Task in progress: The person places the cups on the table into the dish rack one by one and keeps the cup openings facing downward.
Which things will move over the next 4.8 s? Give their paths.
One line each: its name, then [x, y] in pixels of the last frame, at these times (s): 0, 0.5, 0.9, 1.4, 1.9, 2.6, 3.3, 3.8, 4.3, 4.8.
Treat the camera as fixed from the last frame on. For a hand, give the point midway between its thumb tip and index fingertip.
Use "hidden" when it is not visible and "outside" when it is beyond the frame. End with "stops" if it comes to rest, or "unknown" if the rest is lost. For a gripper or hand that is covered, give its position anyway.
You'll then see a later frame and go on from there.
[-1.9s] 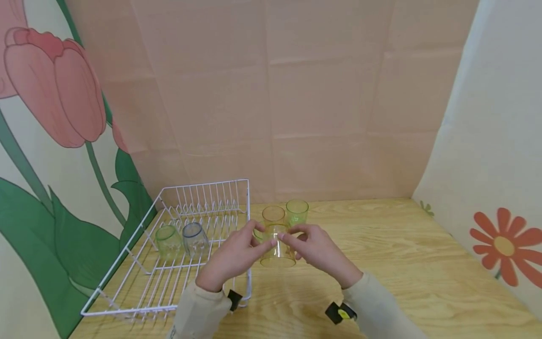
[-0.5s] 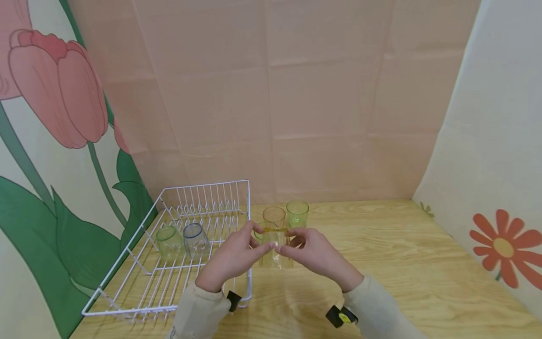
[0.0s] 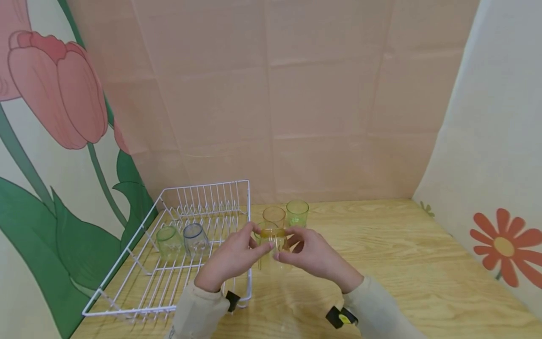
yellow transparent cup: [273, 249] [272, 250] [270, 251] [269, 251] [258, 244] [231, 228] [225, 229] [224, 234] stops
left hand: [283, 238] [283, 240] [284, 243] [284, 243] [274, 236] [244, 220] [239, 225] [236, 228] [233, 230] [235, 236]
right hand: [292, 244] [291, 247] [289, 248] [289, 248] [292, 250] [293, 252] [292, 253] stops

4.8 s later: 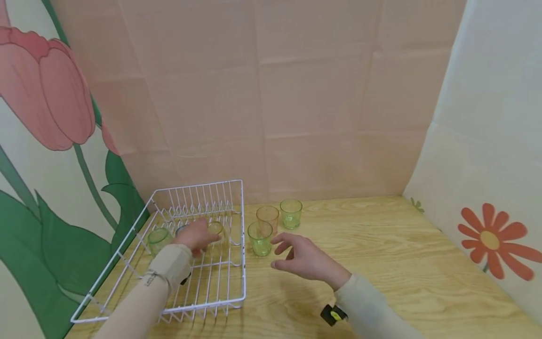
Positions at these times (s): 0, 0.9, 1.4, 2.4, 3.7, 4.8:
green transparent cup: [261, 238] [261, 238] [261, 238] [262, 240] [274, 242] [270, 244]
left hand: [229, 236] [226, 229] [239, 240] [248, 245] [254, 242] [270, 237]
right hand: [285, 255] [289, 240] [286, 235] [287, 232] [299, 236] [294, 238]

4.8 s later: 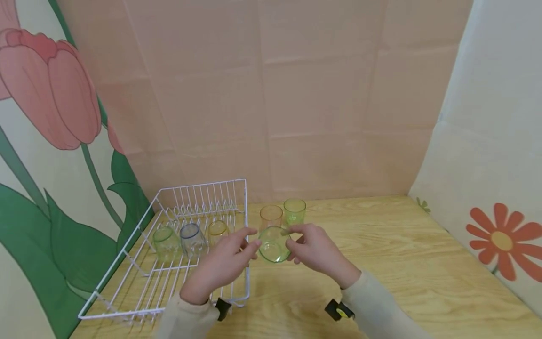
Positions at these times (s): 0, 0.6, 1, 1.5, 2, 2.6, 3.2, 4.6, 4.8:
green transparent cup: [274, 244] [272, 248] [275, 249] [276, 254] [273, 255] [270, 249] [270, 245] [271, 251] [270, 250]
left hand: [273, 236] [274, 240] [276, 241] stops

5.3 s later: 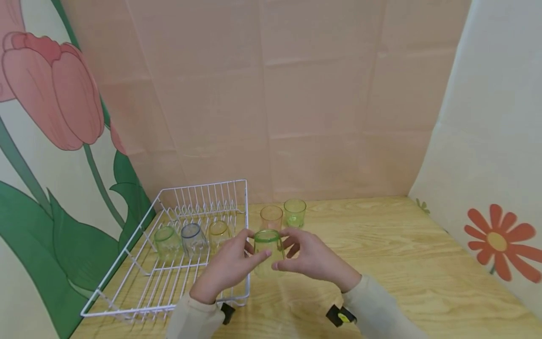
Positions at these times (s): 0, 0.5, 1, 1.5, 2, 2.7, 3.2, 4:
green transparent cup: [268, 250] [270, 252] [269, 254] [268, 253] [264, 251] [244, 246] [210, 245] [167, 252]
left hand: [278, 244] [281, 244] [284, 248] [283, 248] [279, 244] [257, 238] [222, 238] [177, 243]
right hand: [287, 250] [287, 258] [286, 262] [284, 262] [285, 263] [287, 260] [292, 252] [293, 252]

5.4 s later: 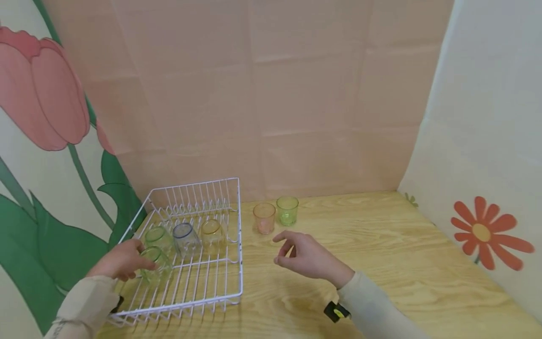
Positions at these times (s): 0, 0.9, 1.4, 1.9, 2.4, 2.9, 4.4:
left hand: [164, 259] [166, 263] [164, 248] [192, 245] [219, 244] [230, 248] [240, 252]
right hand: [287, 252] [289, 252] [293, 246] [299, 228] [309, 208] [307, 203] [315, 213]

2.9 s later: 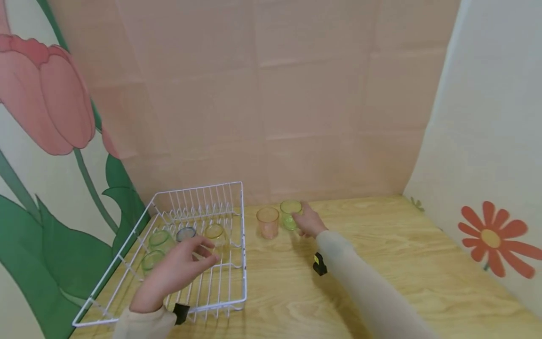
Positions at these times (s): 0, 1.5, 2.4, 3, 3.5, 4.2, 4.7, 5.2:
green transparent cup: [290, 215] [295, 223] [294, 226] [291, 225] [284, 233] [274, 243] [269, 246] [271, 241]
left hand: [233, 253] [244, 257] [250, 254] [257, 249] [258, 240] [270, 236] stops
right hand: [311, 206] [319, 218] [319, 220] [315, 220] [310, 223] [299, 232] [295, 235] [292, 229]

